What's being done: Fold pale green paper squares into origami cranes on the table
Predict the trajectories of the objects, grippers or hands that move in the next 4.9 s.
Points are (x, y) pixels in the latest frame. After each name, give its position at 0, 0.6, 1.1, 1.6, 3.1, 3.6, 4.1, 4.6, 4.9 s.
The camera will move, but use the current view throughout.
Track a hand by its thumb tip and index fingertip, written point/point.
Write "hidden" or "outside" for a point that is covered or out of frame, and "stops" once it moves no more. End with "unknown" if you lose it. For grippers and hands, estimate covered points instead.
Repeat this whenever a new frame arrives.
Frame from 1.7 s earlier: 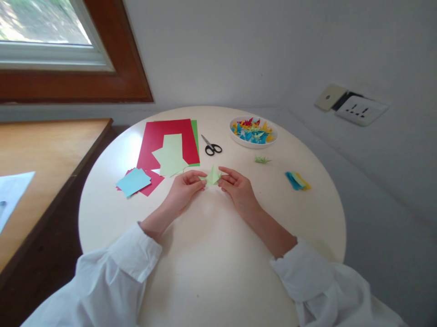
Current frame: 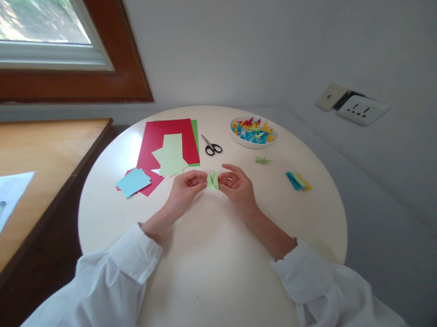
right hand: (214, 184)/(222, 167) (215, 184)/(219, 171) (213, 186)/(216, 177) (214, 186)/(216, 182) (214, 183)/(215, 183) (214, 186)/(215, 183) (211, 187)/(212, 185) (210, 188)/(213, 182) (211, 186)/(214, 182)

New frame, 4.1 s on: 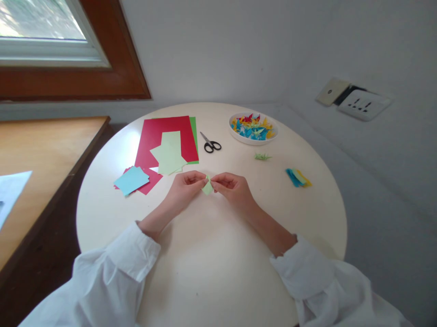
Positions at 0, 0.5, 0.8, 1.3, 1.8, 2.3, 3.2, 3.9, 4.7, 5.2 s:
left hand: (209, 180)/(209, 183) (208, 179)/(207, 180) (208, 178)/(209, 181) (209, 178)/(208, 181) (207, 177)/(207, 169) (211, 179)/(209, 178) (210, 178)/(207, 183) (208, 180)/(207, 175) stops
right hand: (210, 184)/(211, 183) (209, 186)/(212, 180) (210, 183)/(213, 179) (209, 183)/(213, 180) (210, 183)/(212, 177) stops

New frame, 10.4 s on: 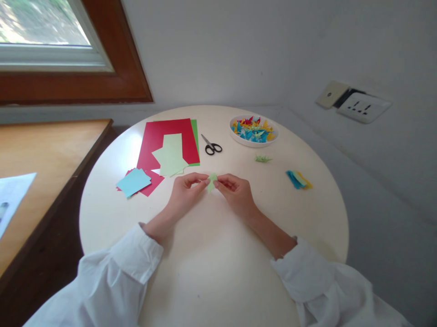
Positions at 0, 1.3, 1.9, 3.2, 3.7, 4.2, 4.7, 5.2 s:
pale green partly folded origami paper: (212, 182) (212, 177) (218, 181) (219, 183) (220, 180) (215, 179) (216, 179) (214, 185)
left hand: (211, 180)/(212, 180) (216, 184)/(210, 191) (217, 189)/(212, 195) (216, 186)/(209, 196) (218, 187)/(211, 197) (209, 179)/(207, 188) (209, 178)/(206, 189) (211, 178)/(208, 195)
right hand: (213, 183)/(213, 182) (214, 183)/(215, 186) (213, 182)/(218, 189) (224, 172)/(228, 186) (217, 180)/(219, 186) (221, 174)/(222, 187) (225, 169)/(226, 188) (217, 176)/(223, 193)

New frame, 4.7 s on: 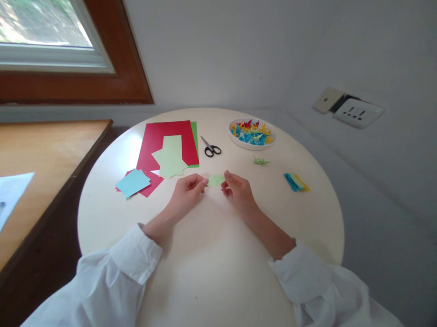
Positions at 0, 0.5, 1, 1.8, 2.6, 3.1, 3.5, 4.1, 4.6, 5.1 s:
pale green partly folded origami paper: (216, 181) (213, 187) (214, 190) (214, 182) (212, 180) stops
left hand: (208, 180)/(205, 190) (210, 180)/(207, 197) (215, 185)/(206, 200) (214, 186)/(212, 183) (212, 179)/(210, 178) (212, 183)/(210, 182) stops
right hand: (225, 171)/(225, 189) (216, 177)/(222, 194) (213, 181)/(218, 197) (221, 172)/(222, 191) (216, 180)/(216, 182) (214, 182)/(215, 180) (213, 183)/(215, 181) stops

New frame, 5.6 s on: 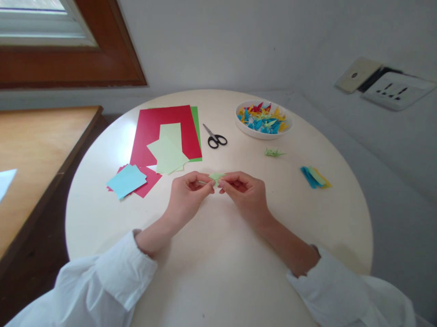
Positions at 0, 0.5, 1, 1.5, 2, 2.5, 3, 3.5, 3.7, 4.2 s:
left hand: (217, 182)/(213, 184) (214, 182)/(212, 185) (214, 182)/(210, 186) (218, 180)/(205, 179) (221, 183)/(218, 185) (221, 182)/(208, 192) (222, 185)/(216, 191) (220, 183)/(216, 188) stops
right hand: (218, 182)/(221, 184) (216, 182)/(221, 183) (217, 183)/(221, 183) (219, 183)/(223, 184) (217, 183)/(224, 177) (219, 183)/(222, 165) (219, 183)/(222, 167) (221, 182)/(224, 167) stops

